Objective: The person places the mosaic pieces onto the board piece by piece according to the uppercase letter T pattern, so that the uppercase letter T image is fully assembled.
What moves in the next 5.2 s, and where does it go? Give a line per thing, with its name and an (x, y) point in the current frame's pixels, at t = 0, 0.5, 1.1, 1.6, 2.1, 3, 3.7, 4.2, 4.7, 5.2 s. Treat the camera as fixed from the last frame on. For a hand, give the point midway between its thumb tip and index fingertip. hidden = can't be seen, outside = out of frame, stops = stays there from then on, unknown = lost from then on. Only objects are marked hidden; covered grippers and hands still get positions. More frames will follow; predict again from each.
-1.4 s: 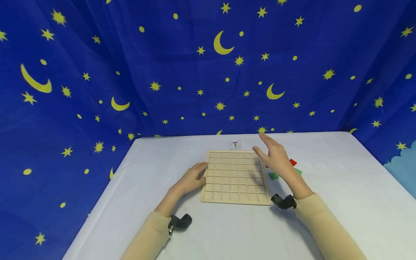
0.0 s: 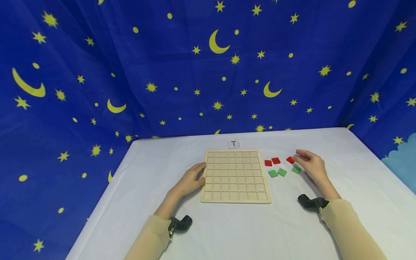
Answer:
red square mosaic tile: (291, 160) (291, 159) (291, 158) (293, 151) (280, 142) (240, 140) (226, 146) (224, 153) (225, 157) (225, 159)
right hand: (295, 154) (292, 159) (293, 158) (295, 149) (283, 141) (242, 139) (227, 144) (225, 151) (225, 155) (225, 157)

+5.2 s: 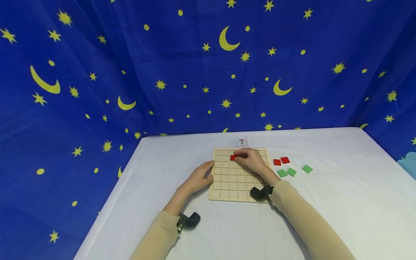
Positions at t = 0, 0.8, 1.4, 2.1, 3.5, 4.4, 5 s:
red square mosaic tile: (285, 160) (285, 160) (285, 160) (285, 160) (285, 160) (285, 148) (269, 145)
right hand: (233, 156) (231, 152) (243, 144) (279, 149) (287, 159) (287, 148) (271, 145)

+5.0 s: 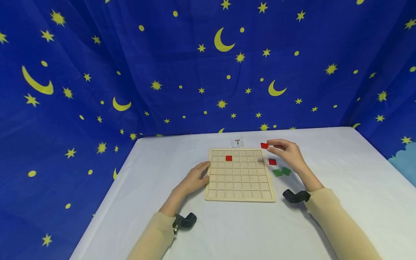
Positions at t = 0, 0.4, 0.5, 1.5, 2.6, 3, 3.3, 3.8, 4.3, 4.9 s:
red square mosaic tile: (265, 145) (252, 146) (249, 147) (237, 151) (236, 158) stops
right hand: (266, 145) (254, 146) (250, 146) (239, 150) (237, 157) (237, 157) (237, 157) (236, 157) (237, 151) (253, 141)

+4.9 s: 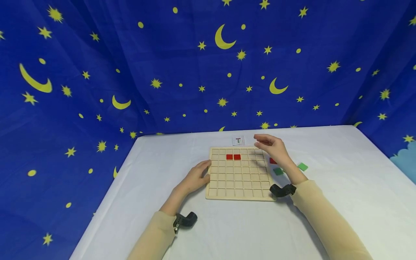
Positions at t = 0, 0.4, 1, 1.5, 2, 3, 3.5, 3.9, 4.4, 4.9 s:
red square mosaic tile: (272, 161) (272, 161) (272, 161) (272, 161) (273, 161) (275, 151) (270, 145) (258, 144) (249, 143) (246, 147)
right hand: (254, 140) (270, 140) (277, 151) (275, 157) (275, 159) (277, 151) (271, 145) (259, 143) (250, 142) (247, 147)

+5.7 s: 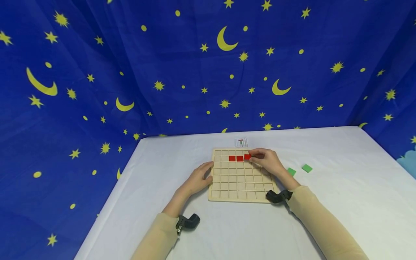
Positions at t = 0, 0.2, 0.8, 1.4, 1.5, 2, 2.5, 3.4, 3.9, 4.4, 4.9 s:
right hand: (248, 156) (248, 157) (248, 157) (247, 158) (247, 158) (247, 157) (249, 149) (305, 149) (311, 160) (308, 167) (311, 168)

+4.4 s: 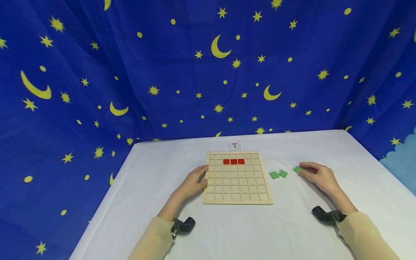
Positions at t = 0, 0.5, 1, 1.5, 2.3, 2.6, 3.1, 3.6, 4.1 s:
green square mosaic tile: (297, 170) (298, 169) (300, 162) (289, 149) (256, 147) (245, 149) (236, 152) (235, 158) (234, 166)
right hand: (299, 168) (301, 169) (303, 162) (291, 150) (257, 147) (247, 148) (238, 152) (236, 158) (235, 165)

